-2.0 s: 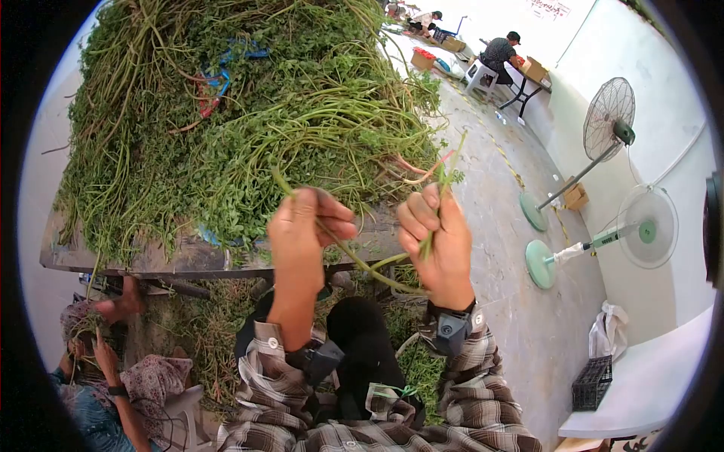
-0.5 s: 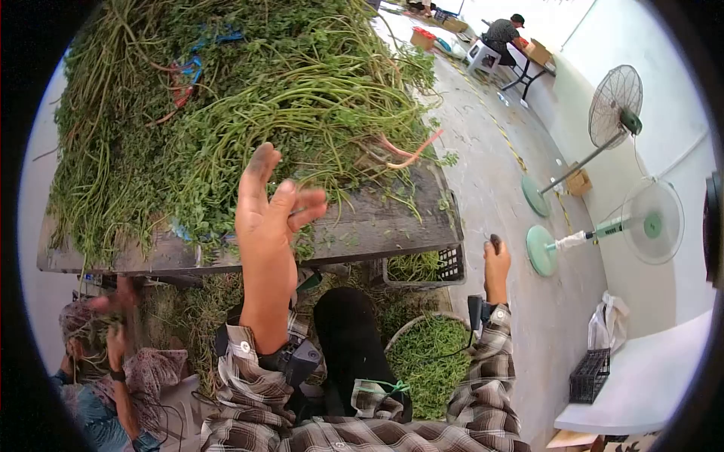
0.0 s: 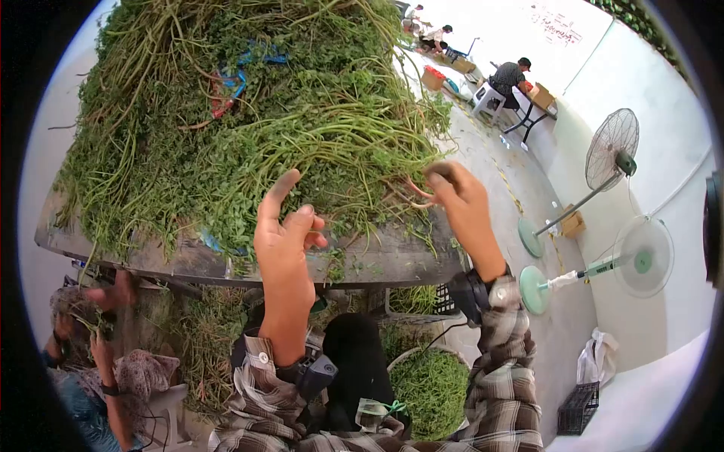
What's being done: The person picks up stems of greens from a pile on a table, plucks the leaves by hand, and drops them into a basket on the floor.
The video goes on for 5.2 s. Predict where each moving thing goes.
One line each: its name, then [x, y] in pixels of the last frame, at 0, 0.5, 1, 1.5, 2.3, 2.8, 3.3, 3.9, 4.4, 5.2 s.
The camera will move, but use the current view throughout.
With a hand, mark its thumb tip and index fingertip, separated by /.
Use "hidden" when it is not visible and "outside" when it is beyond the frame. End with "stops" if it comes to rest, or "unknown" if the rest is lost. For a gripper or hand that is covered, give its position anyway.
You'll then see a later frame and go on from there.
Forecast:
long forked pink-green stem: hidden hidden [385, 36] [369, 24] [286, 224] [270, 208] [269, 196] [263, 212] [247, 213] [271, 201]
left hand: [306, 206]/[291, 176] [281, 204]/[278, 180] [278, 201]/[281, 182] [269, 203]/[276, 188] [264, 192]/[286, 172] [170, 214]/[195, 203] [145, 227]/[163, 204] [134, 230]/[150, 212] [131, 232]/[146, 212] [280, 197]/[284, 156]
right hand: [440, 177]/[434, 174] [361, 143]/[366, 131] [406, 72]/[412, 68] [391, 59]/[399, 64] [338, 250]/[338, 238] [437, 93]/[425, 76] [424, 124]/[430, 124] [372, 192]/[369, 188] [361, 204]/[361, 183] [360, 199]/[366, 193]

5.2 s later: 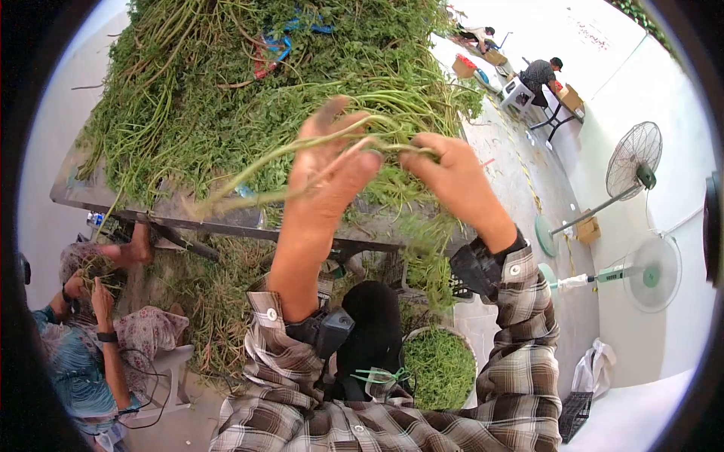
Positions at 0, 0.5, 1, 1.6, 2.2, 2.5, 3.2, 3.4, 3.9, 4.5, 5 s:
long forked pink-green stem: [328, 147] [278, 164] [336, 169] [336, 152] [340, 144] [355, 149] [411, 191] [405, 192] [420, 250] [414, 258] [469, 224]
handful of plucked green leaves: hidden hidden hidden hidden [440, 222] [419, 256] [502, 330] [470, 355] hidden hidden hidden
left hand: [350, 135]/[347, 107] [270, 135]/[305, 140] [376, 155]/[396, 166] [391, 161]/[404, 197] [375, 157]/[382, 201] [397, 167]/[404, 208] [474, 225]/[466, 261] [471, 227]/[463, 262] [486, 274]/[476, 288] [483, 280]/[477, 289] [491, 291]/[479, 286]
right hand: [408, 157]/[412, 154] [386, 219]/[385, 206] [387, 218]/[381, 226] [395, 238]/[394, 261] [436, 242]/[437, 232] [404, 272]/[397, 257] [494, 330]/[488, 339] [476, 354]/[479, 349] [487, 267]/[484, 233] [467, 268]/[458, 245] [536, 212]/[529, 199]

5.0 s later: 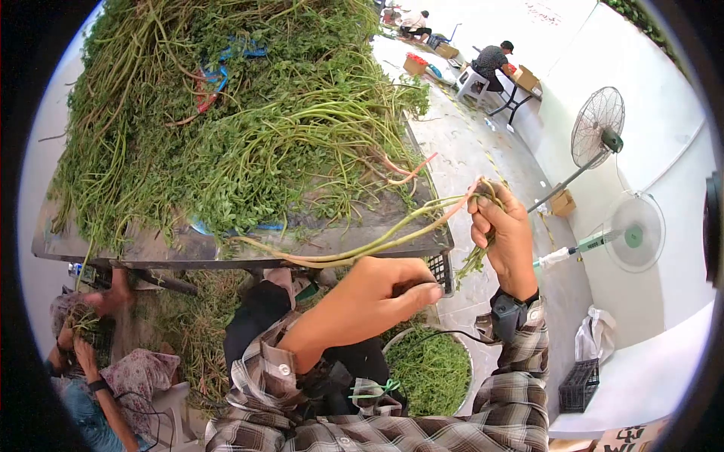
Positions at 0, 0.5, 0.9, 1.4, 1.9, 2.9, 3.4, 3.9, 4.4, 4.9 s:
long forked pink-green stem: [413, 224] [396, 172] [279, 114] [275, 145] [274, 228] [441, 189] [446, 194] [389, 215] [406, 241] [356, 238]
left hand: [437, 291]/[425, 287] [359, 218]/[359, 219] [203, 180]/[247, 194] [261, 176]/[290, 192] [212, 177]/[233, 188] [407, 245]/[404, 249] [352, 207]/[360, 223] [288, 187]/[305, 205] [318, 190]/[340, 206] [322, 197]/[335, 198]
right hand: [482, 200]/[474, 187] [466, 160]/[454, 145] [409, 119]/[386, 118] [319, 154]/[299, 155] [417, 198]/[405, 223] [436, 188]/[419, 176] [464, 175]/[435, 190] [387, 238]/[369, 266] [395, 283]/[393, 305] [393, 260]/[377, 267]

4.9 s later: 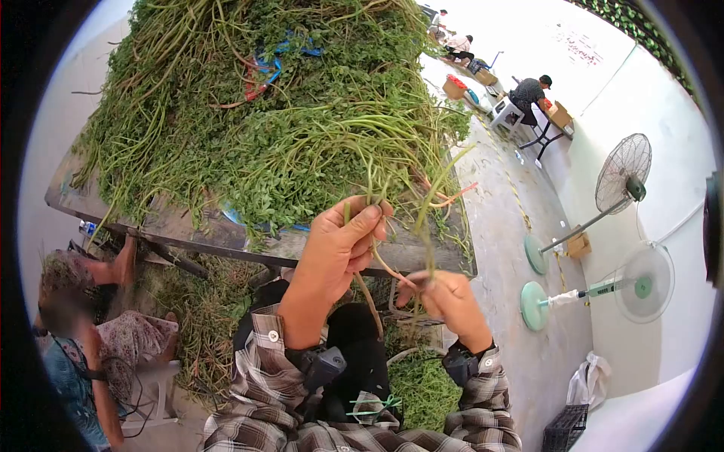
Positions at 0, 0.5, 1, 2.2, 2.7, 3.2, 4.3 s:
long forked pink-green stem: [398, 254] [425, 220] [412, 248] [368, 219] [367, 218] [376, 256] [366, 263]
left hand: [376, 209]/[387, 213] [417, 246]/[418, 252] [305, 180]/[321, 194] [323, 187]/[346, 180] [342, 197]/[361, 190] [279, 179]/[295, 172] [321, 187]/[342, 184]
right hand: [428, 279]/[410, 285] [436, 227]/[424, 221] [433, 271]/[422, 263] [376, 235]/[369, 240] [363, 246]/[353, 243] [418, 240]/[405, 245] [375, 285]/[361, 286]

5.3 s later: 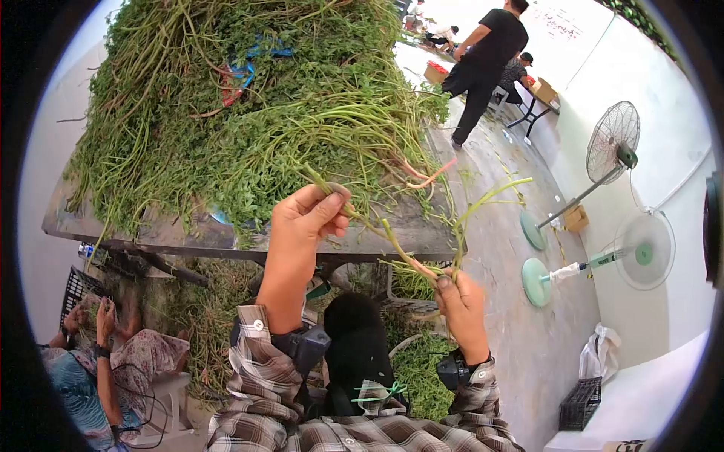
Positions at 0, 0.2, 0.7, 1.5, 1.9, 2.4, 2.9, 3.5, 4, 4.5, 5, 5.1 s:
long forked pink-green stem: [421, 260] [412, 268] [422, 295] [470, 303] [478, 307] [506, 314] [473, 343] [466, 323] hidden hidden hidden hidden
left hand: [337, 196]/[344, 195] [323, 193]/[334, 188] [351, 198]/[354, 196] [392, 224]/[390, 214] [404, 236]/[403, 229] [411, 243]/[411, 241] [389, 220]/[393, 224] [387, 221]/[392, 224] [376, 213]/[383, 218] [333, 187]/[346, 189] [260, 176]/[277, 171] [258, 177]/[275, 172]
right hand: [444, 278]/[437, 282] [428, 284]/[423, 286] [433, 322]/[427, 322] [477, 320]/[469, 322] [478, 321]/[468, 323] [511, 327]/[503, 325] [478, 342]/[469, 347] [470, 318]/[464, 323] [466, 283]/[464, 279] [443, 278]/[435, 284] [418, 233]/[419, 252] [416, 232]/[417, 252]

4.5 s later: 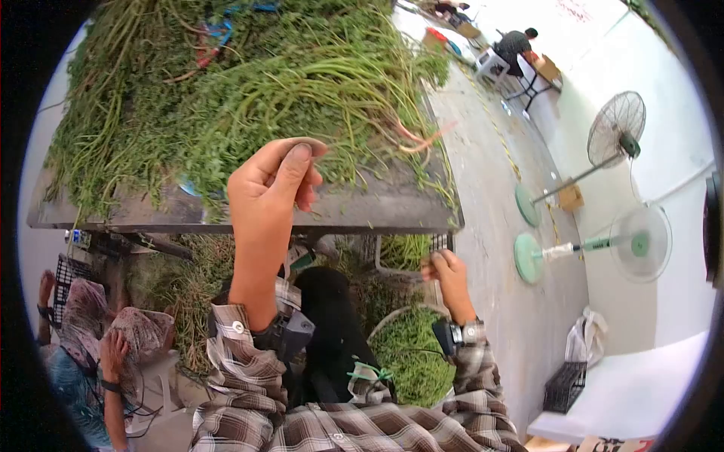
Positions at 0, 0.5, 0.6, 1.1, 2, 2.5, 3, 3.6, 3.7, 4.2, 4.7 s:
green stem with bushy leafy top: hidden hidden hidden hidden hidden hidden [316, 82] outside [318, 8] outside [355, 92]
left hand: [307, 148]/[324, 151] [217, 138]/[239, 132] [214, 139]/[237, 133] [219, 140]/[239, 134] [203, 139]/[224, 133] [213, 141]/[233, 136] [225, 141]/[245, 136] [214, 137]/[236, 131] [215, 138]/[237, 132] [238, 140]/[257, 135] [314, 154]/[330, 154]
right hand: [436, 254]/[427, 260] [412, 204]/[412, 226] [409, 203]/[410, 225] [407, 197]/[408, 218] [293, 138]/[289, 119] [315, 118]/[309, 99] [338, 56]/[338, 51] outside outside/[406, 4] [449, 8]/[444, 22] [365, 166]/[364, 177]

